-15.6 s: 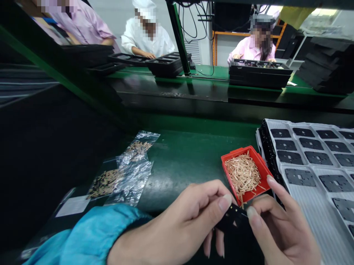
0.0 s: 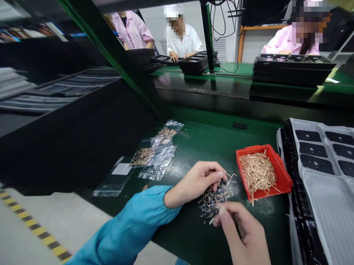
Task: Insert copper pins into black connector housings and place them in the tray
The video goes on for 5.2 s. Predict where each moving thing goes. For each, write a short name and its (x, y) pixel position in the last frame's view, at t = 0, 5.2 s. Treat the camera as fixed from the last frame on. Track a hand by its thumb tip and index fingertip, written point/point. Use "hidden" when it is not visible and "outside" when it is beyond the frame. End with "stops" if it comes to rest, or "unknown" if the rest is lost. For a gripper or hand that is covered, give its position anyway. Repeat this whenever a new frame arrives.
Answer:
black connector housing: (316, 164) (253, 186)
left hand: (228, 173)/(226, 179) (261, 178)/(265, 194)

